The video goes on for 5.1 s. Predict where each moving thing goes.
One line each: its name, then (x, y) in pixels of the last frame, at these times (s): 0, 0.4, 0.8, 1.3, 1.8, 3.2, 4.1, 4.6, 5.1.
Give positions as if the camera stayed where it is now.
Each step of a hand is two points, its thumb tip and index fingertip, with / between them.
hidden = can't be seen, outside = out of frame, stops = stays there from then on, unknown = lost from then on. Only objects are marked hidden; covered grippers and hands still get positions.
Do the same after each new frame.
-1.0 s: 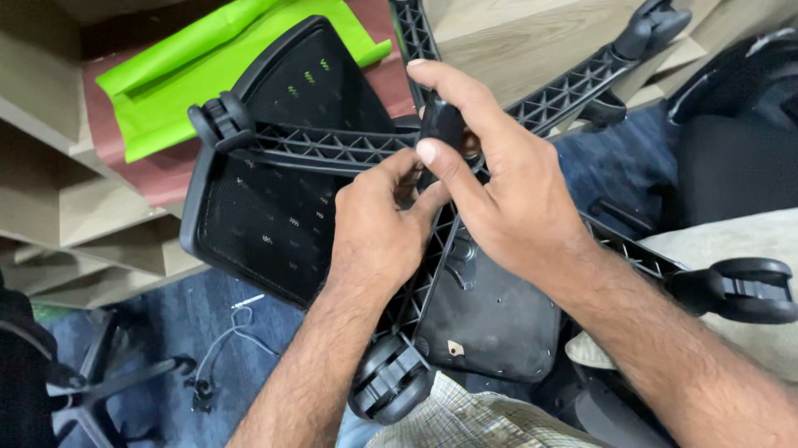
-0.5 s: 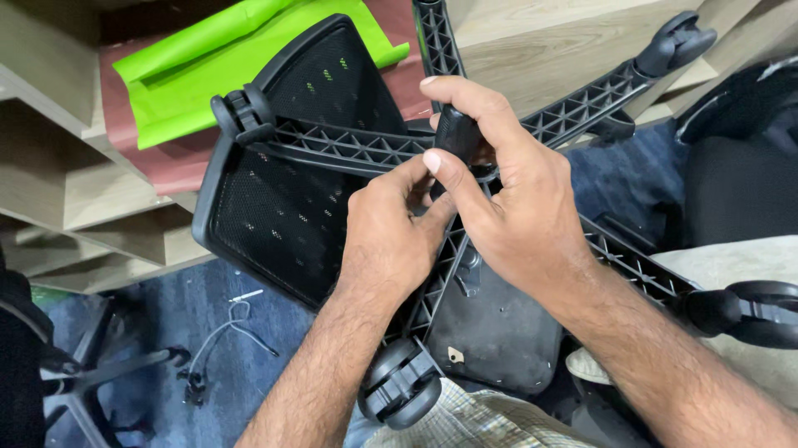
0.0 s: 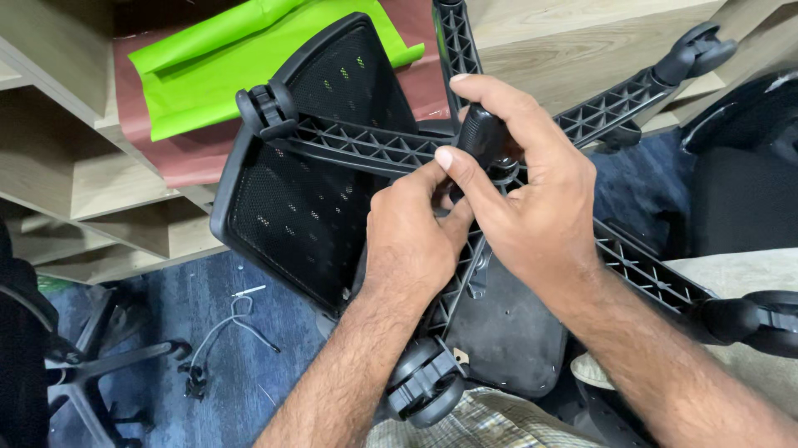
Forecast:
black-handled screwdriver: (476, 143) (470, 134) (465, 132) (539, 130) (548, 140) (444, 128) (498, 130) (518, 127) (494, 120)
black five-legged chair base with casters: (496, 172) (490, 162) (455, 154) (471, 155) (479, 153) (456, 151) (478, 155) stops
left hand: (469, 203)/(452, 179) (467, 190)/(457, 159) (457, 228)/(444, 159) (442, 238)/(432, 168) (448, 234)/(438, 172) (411, 236)/(427, 206) (436, 240)/(455, 185) (437, 243)/(456, 185) (438, 248)/(449, 191)
right hand: (449, 149)/(464, 77) (438, 138)/(459, 70) (450, 144)/(471, 59) (520, 146)/(583, 73) (530, 163)/(590, 106) (416, 159)/(447, 78) (486, 141)/(504, 65) (498, 127)/(511, 79) (471, 138)/(492, 56)

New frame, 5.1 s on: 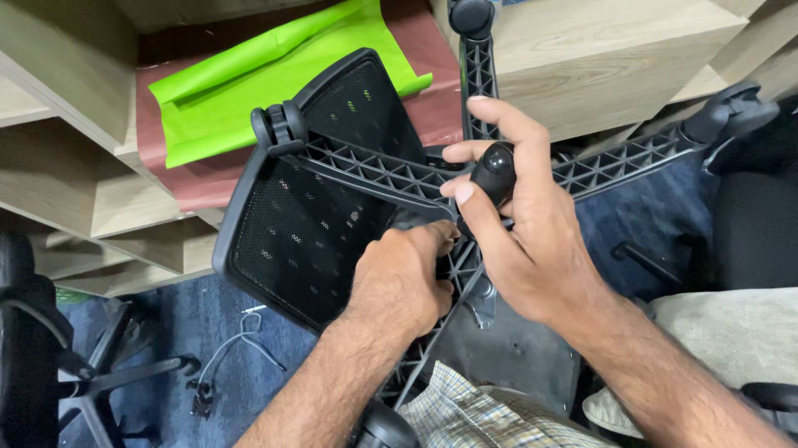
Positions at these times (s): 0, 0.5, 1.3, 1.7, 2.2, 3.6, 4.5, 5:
black-handled screwdriver: (491, 178) (491, 185) (532, 204) (494, 200) (470, 207) (483, 229) (483, 206) (455, 190)
black five-legged chair base with casters: (476, 199) (474, 202) (469, 200) (466, 205) (458, 206) (466, 211) (477, 198) (470, 196)
left hand: (438, 293)/(450, 234) (436, 298)/(438, 229) (434, 287)/(434, 228) (429, 290)/(429, 233) (423, 291)/(423, 229) (431, 290)/(452, 252) (440, 297)/(449, 249) (431, 301)/(442, 244)
right hand: (468, 194)/(488, 116) (475, 211)/(528, 108) (523, 193)/(574, 144) (472, 209)/(496, 147) (448, 213)/(462, 160) (462, 223)/(437, 187) (443, 221)/(458, 183) (427, 188)/(430, 158)

